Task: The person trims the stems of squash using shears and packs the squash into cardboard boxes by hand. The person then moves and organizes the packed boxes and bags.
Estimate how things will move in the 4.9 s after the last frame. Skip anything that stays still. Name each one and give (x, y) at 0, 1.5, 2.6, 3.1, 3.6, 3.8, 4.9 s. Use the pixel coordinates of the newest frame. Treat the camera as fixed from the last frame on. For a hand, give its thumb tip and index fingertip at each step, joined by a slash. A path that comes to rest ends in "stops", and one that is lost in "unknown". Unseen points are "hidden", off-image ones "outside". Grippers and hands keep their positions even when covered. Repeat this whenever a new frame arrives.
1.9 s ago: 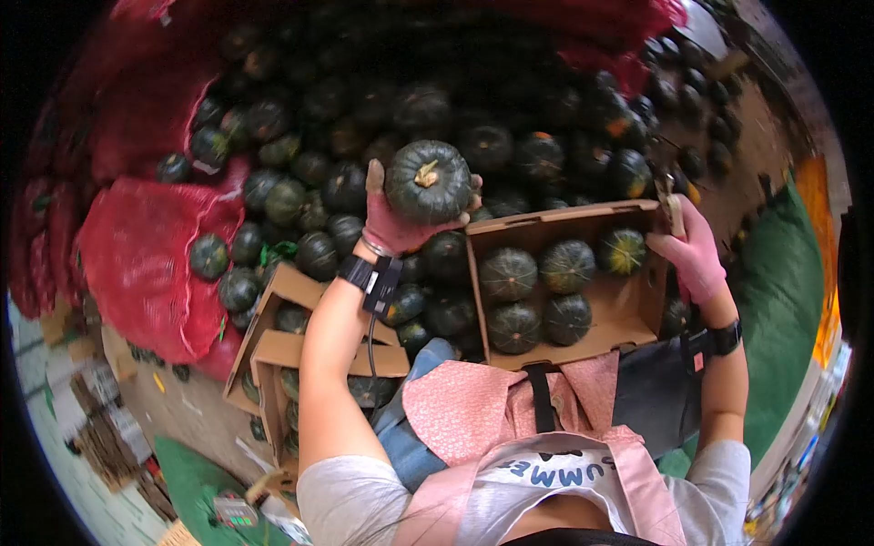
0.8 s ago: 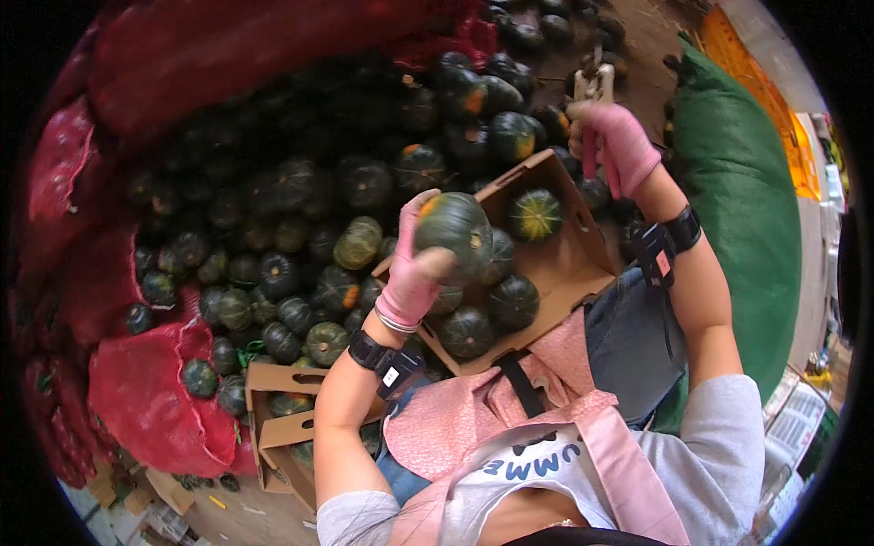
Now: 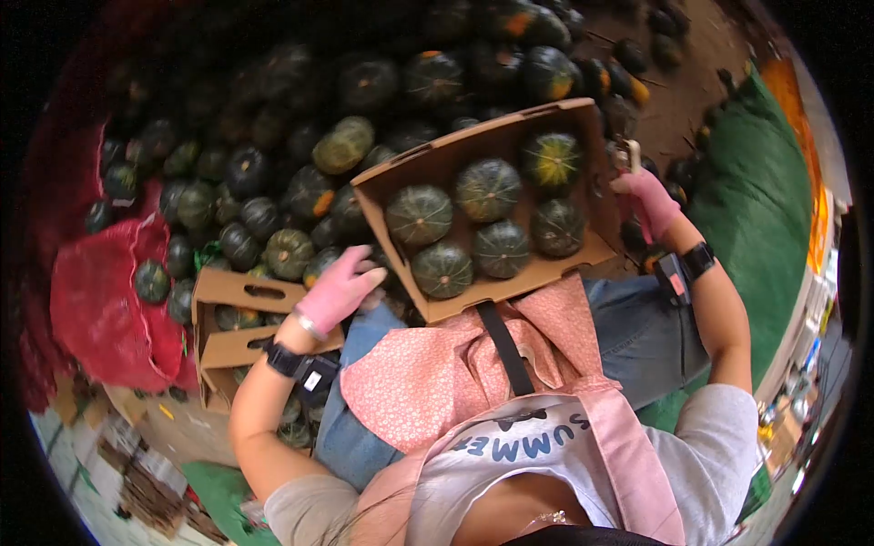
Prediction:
red-handled shears: (627, 161) (301, 218) hidden hidden hidden hidden hidden
cardboard box of squash: (485, 212) (289, 216) stops
left hand: (385, 268)/(380, 260) (303, 512)/(246, 464) outside outside outside outside outside
right hand: (616, 180)/(619, 187) (403, 193)/(388, 135) unknown

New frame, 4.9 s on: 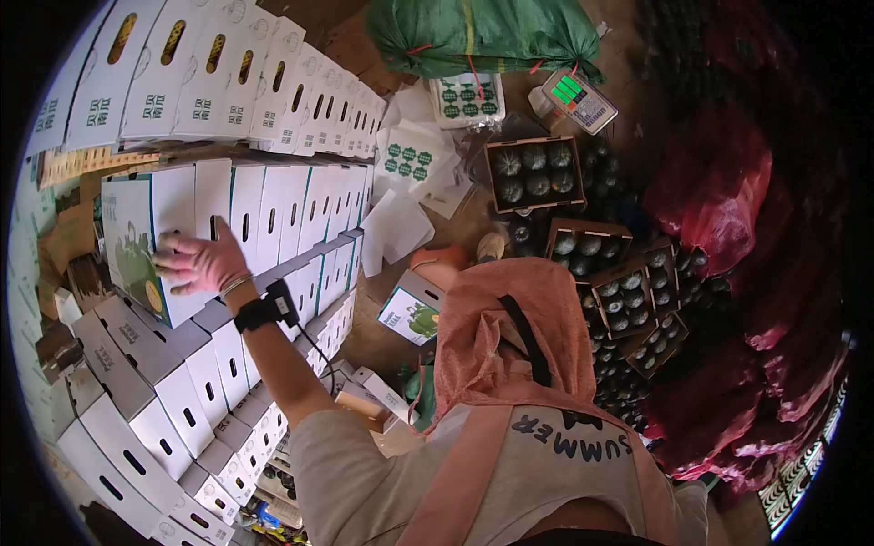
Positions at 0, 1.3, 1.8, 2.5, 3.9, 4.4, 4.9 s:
red-handled shears: hidden (594, 349) (568, 326) (547, 308) stops
left hand: (220, 213)/(160, 230) (174, 230)/(135, 249) (145, 205)/(121, 226) (406, 110)/(394, 94) (506, 250)/(505, 244) (505, 266)/(508, 260) (476, 292)/(485, 287)
right hand: (620, 425)/(624, 424) (578, 356)/(578, 368) (545, 317)/(535, 320) (545, 302)/(535, 305) (427, 333)/(430, 329) (407, 402)/(409, 408) (422, 337)/(432, 335)

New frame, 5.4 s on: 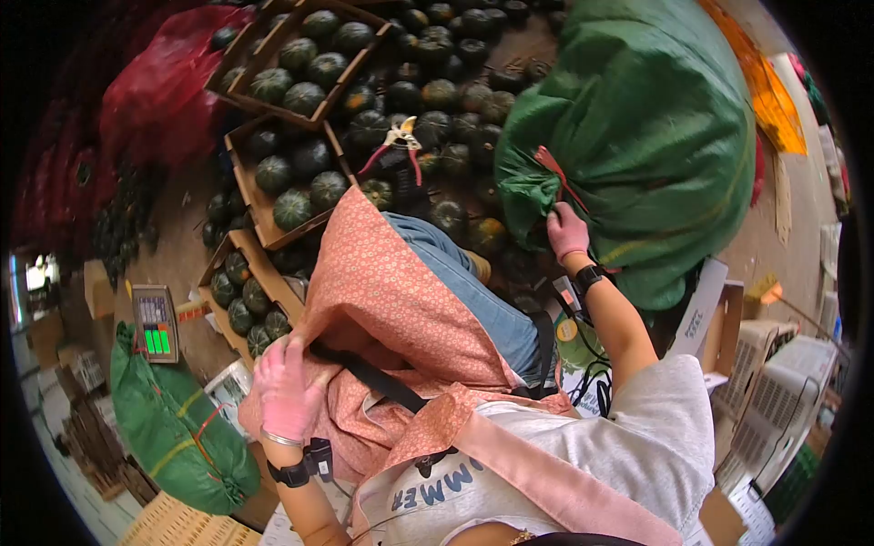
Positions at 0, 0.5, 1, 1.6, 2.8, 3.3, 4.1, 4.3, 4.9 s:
cardboard box of squash: (249, 300) (249, 300) (249, 300) (249, 300) (256, 308) (273, 320) (284, 318) (292, 323) (280, 333)
large green woven sack: (635, 143) (631, 114) (637, 101) (587, 119) (288, 172) stops
left hand: (329, 369)/(309, 334) (537, 188)/(545, 144) (542, 117)/(552, 103) (459, 63)/(450, 59) (287, 378)/(289, 377) (274, 389)/(277, 385) (294, 381)/(304, 370) (293, 383)/(305, 372) (287, 415)/(299, 391)
right hand: (552, 211)/(554, 207) (564, 178)/(574, 158) (608, 133)/(608, 118) (556, 238)/(553, 231) (232, 245)/(225, 234) (271, 252)/(274, 247) (297, 252)/(304, 264) (310, 266)/(312, 267) (290, 254)/(297, 262)

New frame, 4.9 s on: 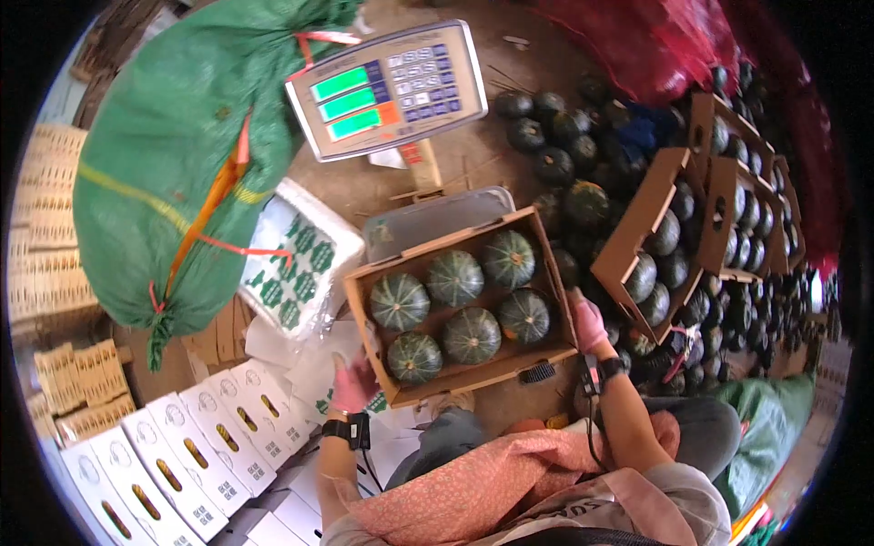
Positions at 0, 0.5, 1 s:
left hand: (333, 352)/(370, 343) (251, 443)/(297, 394) outside
right hand: (578, 288)/(561, 292) (771, 438)/(762, 436) (651, 508)/(643, 510)

